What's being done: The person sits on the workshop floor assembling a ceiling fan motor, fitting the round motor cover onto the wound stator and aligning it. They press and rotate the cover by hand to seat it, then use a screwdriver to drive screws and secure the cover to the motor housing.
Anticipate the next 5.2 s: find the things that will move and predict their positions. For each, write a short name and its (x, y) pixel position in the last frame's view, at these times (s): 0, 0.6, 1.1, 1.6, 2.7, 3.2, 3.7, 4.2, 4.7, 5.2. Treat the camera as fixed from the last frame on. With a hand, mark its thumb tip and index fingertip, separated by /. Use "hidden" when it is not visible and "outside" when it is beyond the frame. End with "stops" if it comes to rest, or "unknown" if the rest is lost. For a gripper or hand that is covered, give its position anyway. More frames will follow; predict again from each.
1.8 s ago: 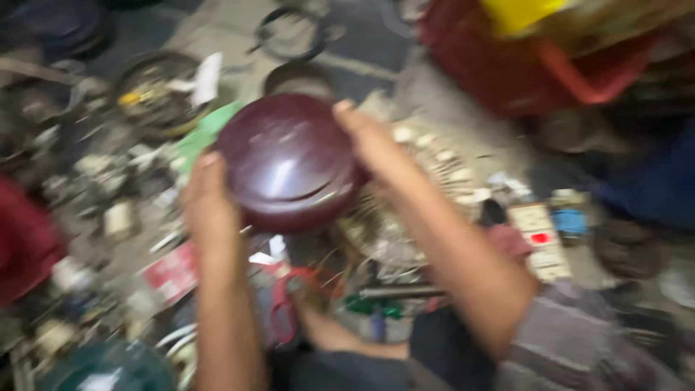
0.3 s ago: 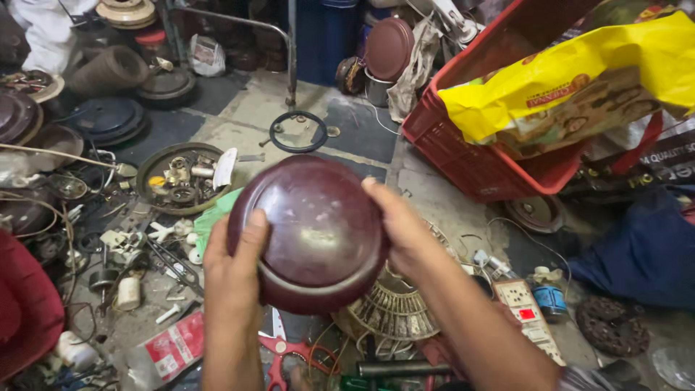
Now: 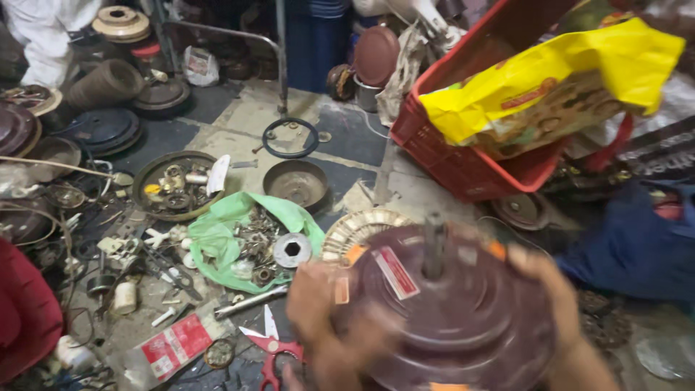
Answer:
maroon ceiling fan motor: (443, 310) (433, 358) (431, 356) (437, 337) (436, 339) (418, 285) (403, 257) (365, 250) stops
left hand: (350, 293)/(303, 246) (363, 325)/(363, 305) (358, 326)/(361, 305) (354, 321)/(375, 299) (363, 324)/(380, 305) (359, 276)/(353, 260) (355, 256)/(338, 240) (379, 271)/(373, 239) (308, 255)/(307, 224) (310, 276)/(316, 266)
right hand: (517, 251)/(455, 240) (503, 352)/(479, 319) (504, 348)/(477, 315) (507, 317)/(479, 301) (511, 331)/(486, 308) (474, 267)/(457, 270) (447, 236)/(438, 237) (335, 371)/(326, 354) (223, 377)/(226, 368) (375, 254)/(374, 242)

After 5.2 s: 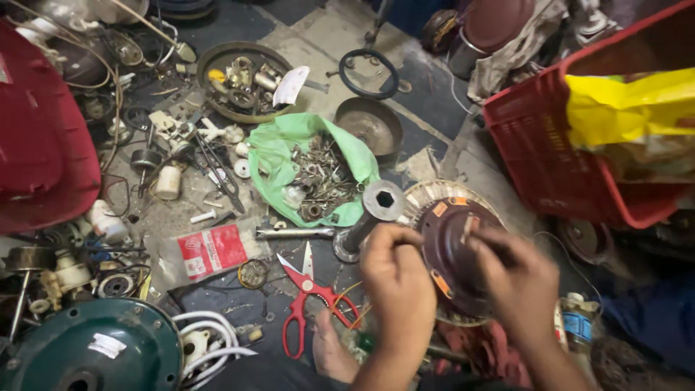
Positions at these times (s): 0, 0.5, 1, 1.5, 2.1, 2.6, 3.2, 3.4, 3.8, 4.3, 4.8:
maroon ceiling fan motor: (465, 252) (465, 265) (461, 266) (465, 263) (476, 262) (452, 258) (464, 264) (461, 263) (456, 260) (452, 256) (460, 258)
left hand: (406, 245)/(416, 237) (433, 247)/(417, 224) (431, 248)/(415, 226) (424, 250)/(415, 225) (475, 274)/(453, 213) (493, 245)/(472, 212) (502, 248)/(460, 215) (498, 249)/(453, 215) (492, 250)/(447, 215) (483, 247)/(450, 210) (490, 247)/(462, 214)
right hand: (476, 244)/(477, 231) (440, 231)/(435, 217) (431, 230)/(427, 218) (430, 228)/(431, 217) (536, 300)/(535, 288) (469, 316)/(489, 288) (481, 354)/(471, 343) outside outside outside outside

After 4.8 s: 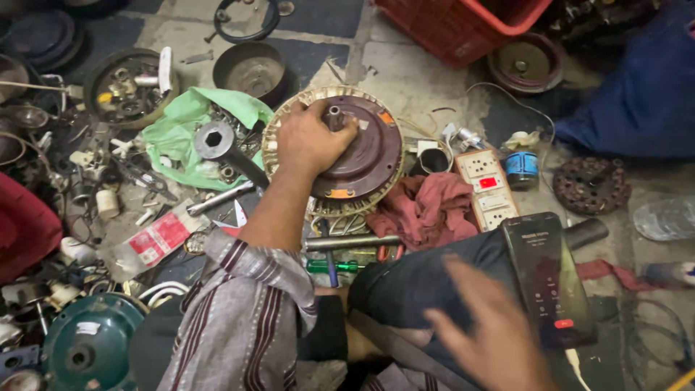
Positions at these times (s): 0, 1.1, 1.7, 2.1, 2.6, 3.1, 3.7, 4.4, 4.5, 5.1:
black smartphone: (548, 280) (536, 272) (598, 275) (588, 261) (593, 271) stops
red cloth rag: (424, 211) (424, 211) (424, 211) (424, 211) (424, 211) (424, 211) (424, 211) (424, 211) (424, 211) (551, 164)
small dark screw: hidden hidden (374, 271) (376, 278) (378, 276) (379, 276) hidden hidden hidden (202, 228)
left hand: (355, 123)/(326, 105) (372, 286)/(375, 262) (358, 291)/(355, 279) (368, 299)/(369, 292) (362, 296)/(374, 291) (366, 300)/(379, 295) (341, 278)/(352, 275) (231, 222)/(235, 206) (193, 233)/(187, 216) (187, 232)/(181, 217)
right hand: (436, 315)/(456, 265) (490, 306)/(561, 253) (579, 320)/(650, 268) (569, 292)/(625, 258) (630, 330)/(642, 301) (625, 338)/(617, 304) (626, 334)/(619, 305) (368, 272)/(364, 258) (370, 257)/(368, 242) (599, 167)/(623, 149)

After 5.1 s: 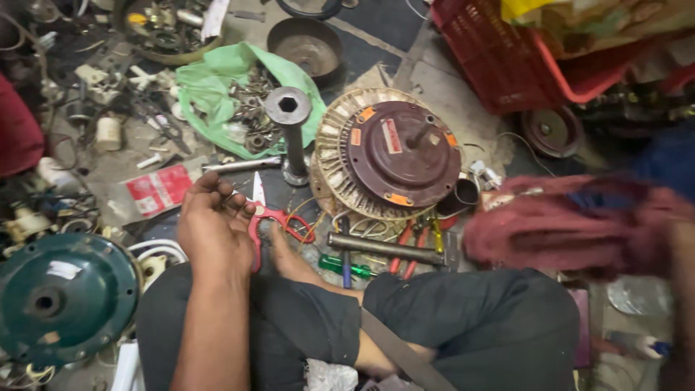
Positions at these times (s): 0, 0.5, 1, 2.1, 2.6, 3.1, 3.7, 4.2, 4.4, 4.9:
maroon ceiling fan motor: (404, 153) (409, 154) (399, 155) (391, 149) (391, 149) (398, 154) (404, 168) (398, 176) (400, 183) (415, 179)
red cloth rag: (565, 226) (555, 254) stops
small yellow-handled screwdriver: (438, 234) (444, 222) (451, 208) (449, 197) (450, 189) (456, 199) (464, 211) stops
left hand: (216, 196)/(214, 178) (375, 182)/(351, 145) (419, 153)/(365, 117) (410, 130)/(361, 130) (407, 124)/(366, 132) (413, 136)/(373, 127) (411, 145)/(390, 109) (348, 125)/(360, 123) (348, 114)/(357, 98) (221, 227)/(223, 225)
right hand: (611, 241)/(631, 231) (431, 232)/(440, 211) (449, 215)/(447, 207) (455, 208)/(451, 188) (456, 203)/(453, 185) (440, 218)/(460, 187) (415, 225)/(458, 168) (422, 230)/(458, 173) (425, 235)/(458, 177) (434, 231)/(459, 171)

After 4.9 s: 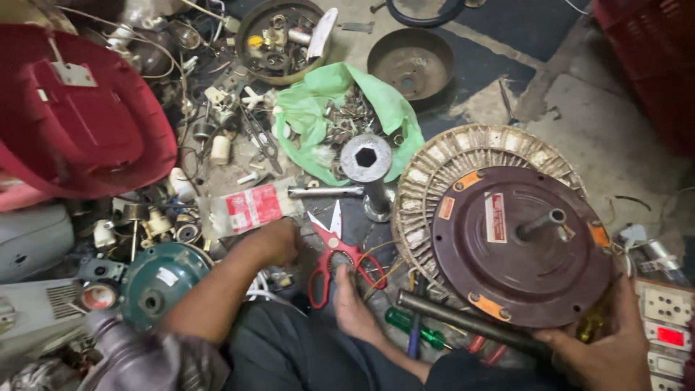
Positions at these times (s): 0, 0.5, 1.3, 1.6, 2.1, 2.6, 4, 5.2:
maroon ceiling fan motor: (521, 245) (496, 246) (504, 263) (504, 257) (535, 324) (495, 305) (503, 322) (492, 352)
small yellow-handled screwdriver: (592, 323) (592, 323) (592, 323) (592, 323) (559, 373) outside hidden outside
left hand: (295, 253)/(298, 250) (366, 281)/(357, 257) (530, 263)/(521, 198) (518, 247)/(504, 186) (477, 260)/(487, 233) (440, 267)/(453, 241) (451, 279)/(448, 253) (506, 333)/(441, 264)
right hand: (535, 332)/(594, 254) (517, 335)/(587, 260) (509, 343)/(589, 271) (517, 347)/(591, 269) outside/(626, 284) outside/(551, 376) outside outside

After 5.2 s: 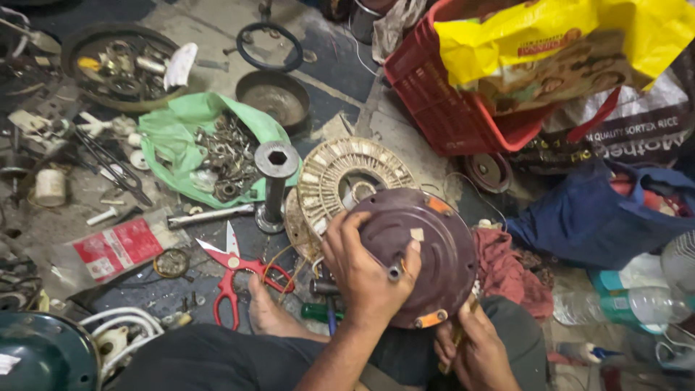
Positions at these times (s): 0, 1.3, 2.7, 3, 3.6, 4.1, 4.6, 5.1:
maroon ceiling fan motor: (410, 257) (465, 360) (467, 375) (466, 372) (467, 372) (475, 362) (484, 361) (467, 358)
small yellow-handled screwdriver: (460, 324) (504, 313) (510, 336) (504, 333) hidden hidden hidden hidden
left hand: (413, 245)/(366, 213) (460, 362)/(459, 324) (472, 373)/(467, 333) (468, 369)/(465, 326) (475, 375)/(469, 334) (463, 357)/(452, 323) (447, 343)/(431, 291) (435, 341)/(437, 305)
right hand: (467, 307)/(451, 296) (517, 318)/(493, 311) (519, 346)/(497, 327) (517, 347)/(497, 328) (531, 364)/(527, 351) (521, 341)/(485, 307) outside/(511, 338) outside/(509, 348)

